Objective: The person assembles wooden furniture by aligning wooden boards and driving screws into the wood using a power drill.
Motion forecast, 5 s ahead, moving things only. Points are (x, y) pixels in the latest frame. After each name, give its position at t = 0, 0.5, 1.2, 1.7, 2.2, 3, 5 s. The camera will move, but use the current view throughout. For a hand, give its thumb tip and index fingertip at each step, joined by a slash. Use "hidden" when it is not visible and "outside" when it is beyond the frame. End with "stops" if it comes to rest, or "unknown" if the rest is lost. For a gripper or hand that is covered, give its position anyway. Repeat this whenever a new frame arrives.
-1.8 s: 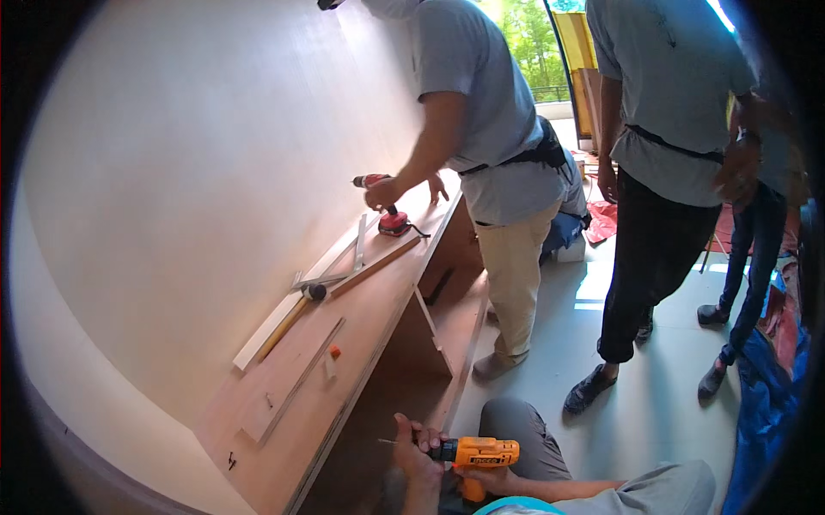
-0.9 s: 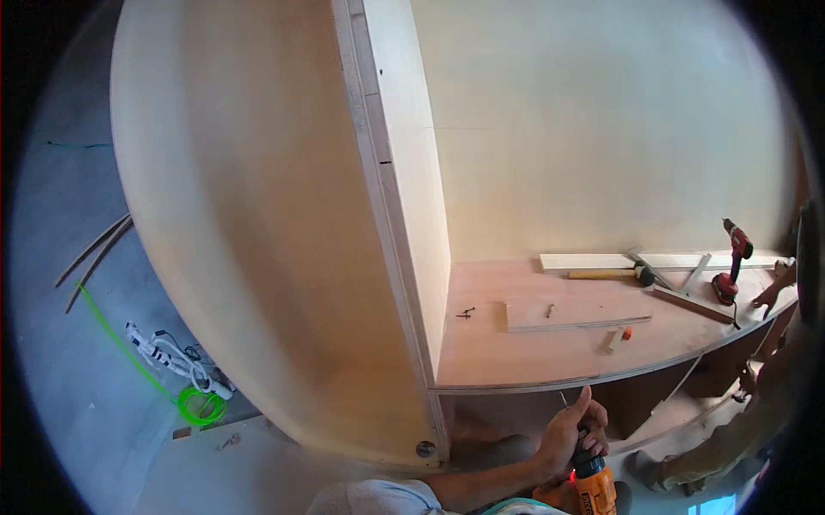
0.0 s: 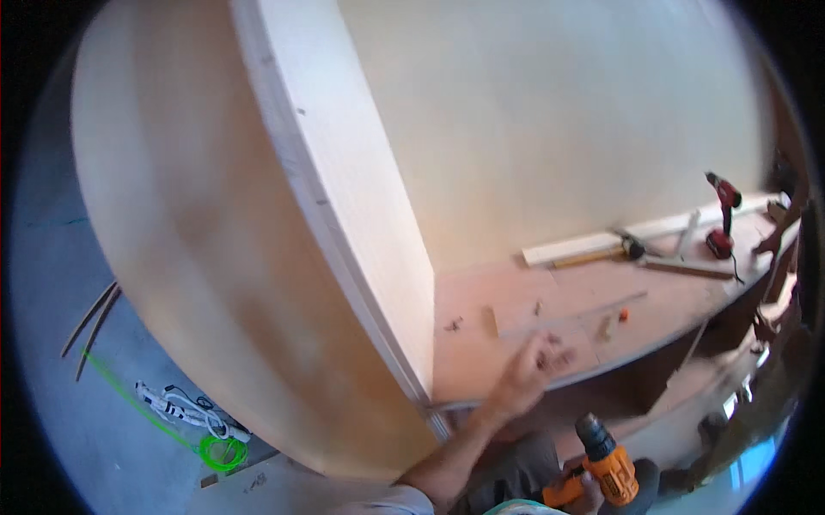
orange cordless drill: (611, 471) (618, 475) (611, 479) (622, 473) (599, 460) (632, 461) (548, 473)
metal screwdriver bit: (502, 347) (460, 317) hidden hidden (457, 342) (590, 342) (547, 376)
left hand: (565, 346)/(559, 346) (457, 323)/(454, 316) (483, 341)/(473, 328) (476, 344)/(470, 328) (447, 351)/(444, 346) (592, 365)/(599, 362) (567, 392)/(581, 386)
right hand: (584, 476)/(577, 463) (592, 481)/(583, 468) (585, 482)/(583, 471) (589, 478)/(592, 465) (559, 464)/(564, 456) (588, 455)/(597, 439) (555, 459)/(570, 430)

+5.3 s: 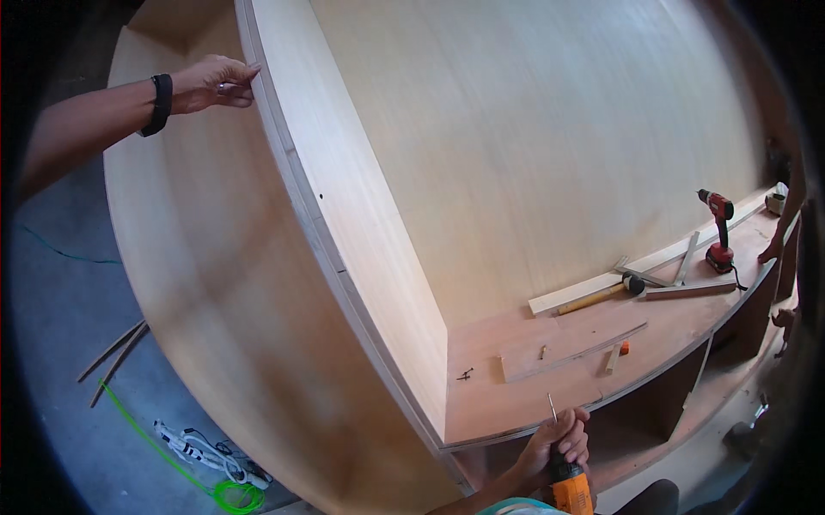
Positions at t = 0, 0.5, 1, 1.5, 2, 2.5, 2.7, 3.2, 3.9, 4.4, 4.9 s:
orange cordless drill: (571, 493) (563, 490) (549, 492) (515, 484) (484, 379) (472, 367) stops
metal screwdriver bit: (553, 408) (544, 419) (534, 427) (502, 394) (470, 326) hidden hidden hidden (478, 329) stops
left hand: (562, 412)/(585, 419) (558, 410)/(574, 427) (513, 389)/(533, 390) (484, 412)/(465, 388) (425, 386)/(388, 375) (425, 383)/(391, 372) (425, 385)/(391, 373) (404, 383)/(369, 382) (382, 427)/(363, 430) (411, 428)/(392, 441) (402, 445)/(375, 461)
right hand: (561, 491)/(571, 456) (555, 496)/(565, 455) (546, 511)/(556, 464) (552, 488)/(539, 445) (517, 385)/(500, 356) (498, 375)/(492, 356) (500, 376)/(491, 355) (664, 308)/(669, 298) (656, 339)/(658, 321) (661, 349)/(657, 329) (719, 282)/(725, 274)

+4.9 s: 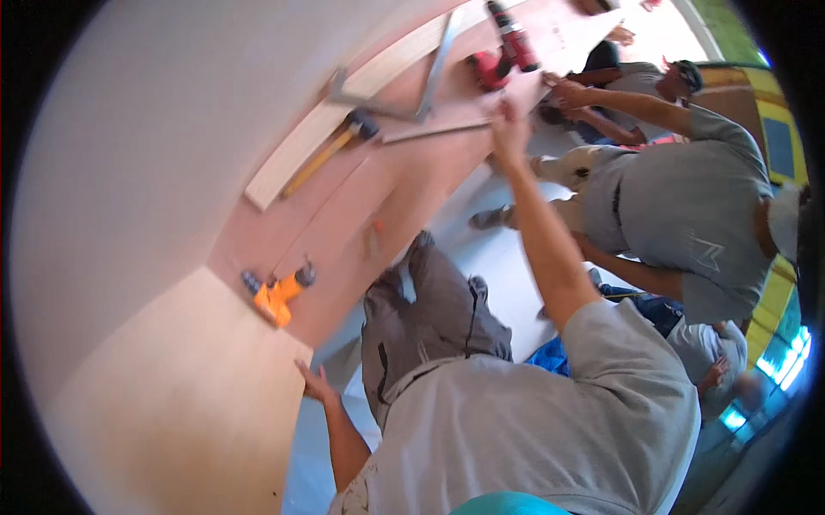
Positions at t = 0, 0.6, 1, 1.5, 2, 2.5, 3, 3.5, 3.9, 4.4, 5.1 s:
red cordless drill: (516, 49) (524, 28) (511, 119) (418, 183) (386, 158) (384, 157) (386, 161) (385, 159) (385, 172) (370, 173) (384, 169)
left hand: (298, 361)/(292, 368) (325, 305)/(324, 305) (304, 213)/(293, 230) (312, 215)/(301, 227) (210, 274)/(193, 240) (151, 400)/(125, 360) (140, 418)/(130, 384) (93, 322)/(102, 300) (234, 357)/(243, 343) (187, 409)/(182, 381) (190, 478)/(155, 442)
right hand: (492, 108)/(502, 99) (499, 37)/(500, 35) (476, 130)/(474, 131) (393, 202)/(399, 199) (363, 192)/(367, 186) (363, 198)/(367, 195) (362, 202)/(366, 199) (360, 200)/(367, 198) (363, 206)/(366, 202) (357, 209)/(360, 201) (361, 204)/(367, 200)

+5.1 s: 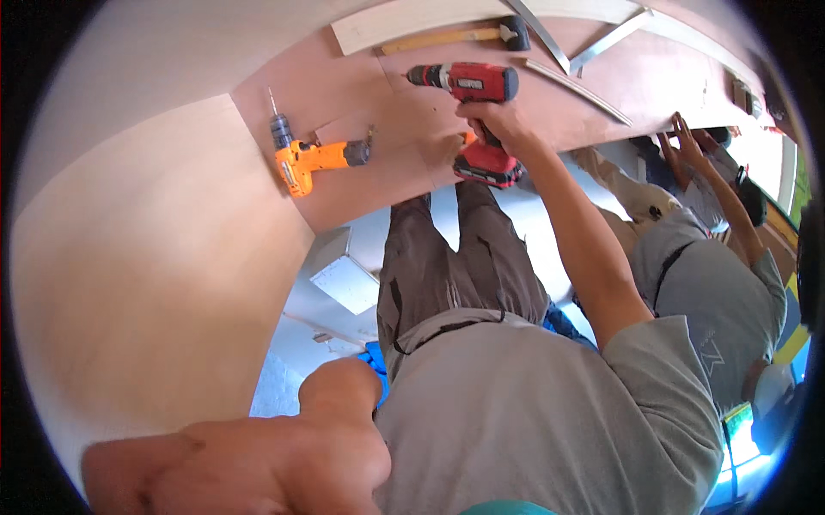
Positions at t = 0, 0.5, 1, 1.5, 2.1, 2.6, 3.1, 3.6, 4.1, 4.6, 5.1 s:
red cordless drill: (480, 84) (498, 121) (531, 153) (565, 159) (498, 161) (492, 175) (494, 170) (497, 159) (508, 144) (508, 140) (509, 137)
small wooden block: hidden (439, 151) (448, 149) (481, 134) (481, 131) (481, 131) (481, 131) (481, 131) hidden hidden hidden
left hand: outside (390, 192)/(396, 192) (456, 163)/(436, 149) (496, 146)/(474, 133) (420, 163)/(414, 194) (426, 161)/(415, 192) stops
right hand: (458, 108)/(466, 108) (483, 152)/(488, 148) (508, 182)/(511, 174) (537, 181)/(538, 174) (487, 190)/(484, 170) (484, 196)/(488, 177) (486, 194)/(485, 169) (487, 185)/(490, 159) (494, 176)/(501, 169) (492, 170)/(503, 166) (493, 168)/(507, 166)

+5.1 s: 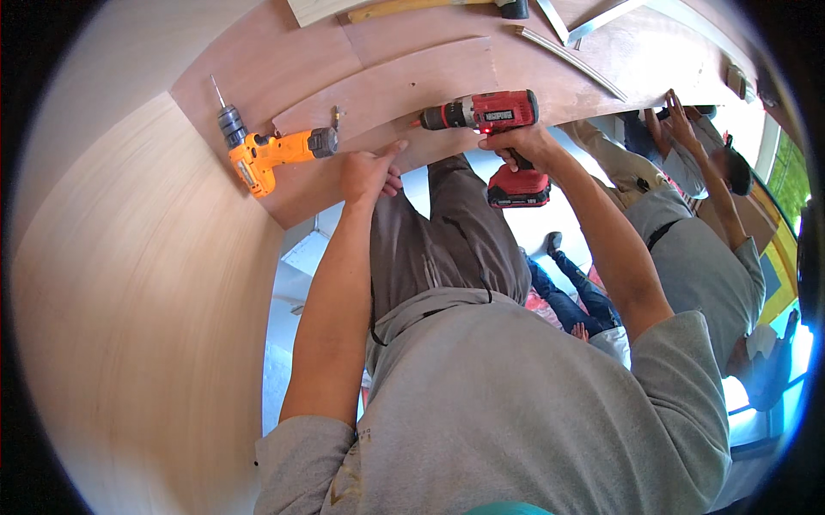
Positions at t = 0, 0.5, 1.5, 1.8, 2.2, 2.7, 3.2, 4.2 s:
left hand: (406, 143)/(395, 175) (406, 141)/(396, 174) (407, 143)/(396, 176) (407, 144)/(396, 176) (407, 143)/(397, 176) (407, 144)/(396, 175) (405, 143)/(393, 174) (425, 113)/(445, 130)

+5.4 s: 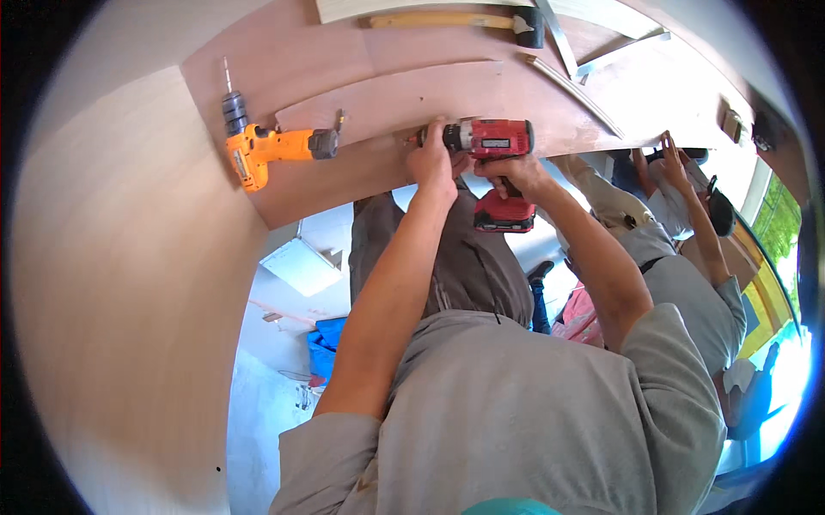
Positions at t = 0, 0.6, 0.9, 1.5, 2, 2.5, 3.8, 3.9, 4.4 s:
red cordless drill: (496, 139) (546, 138) (562, 160) (565, 222) (581, 271) (569, 293) (565, 446) (583, 452) (582, 348)
left hand: (441, 119)/(450, 134) (489, 98)/(491, 119) (512, 94)/(516, 102) (505, 176)/(511, 166) (647, 154)/(616, 193) (681, 198)/(659, 205) (701, 493)/(738, 422) outside/(729, 489) (756, 304)/(732, 295)
right hand: (481, 172)/(490, 171) (519, 164)/(523, 164) (529, 182)/(528, 180) (531, 232)/(529, 251) (552, 290)/(543, 281) (505, 336)/(530, 292) (538, 392)/(576, 372) (553, 375)/(584, 359) (583, 310)/(616, 309)

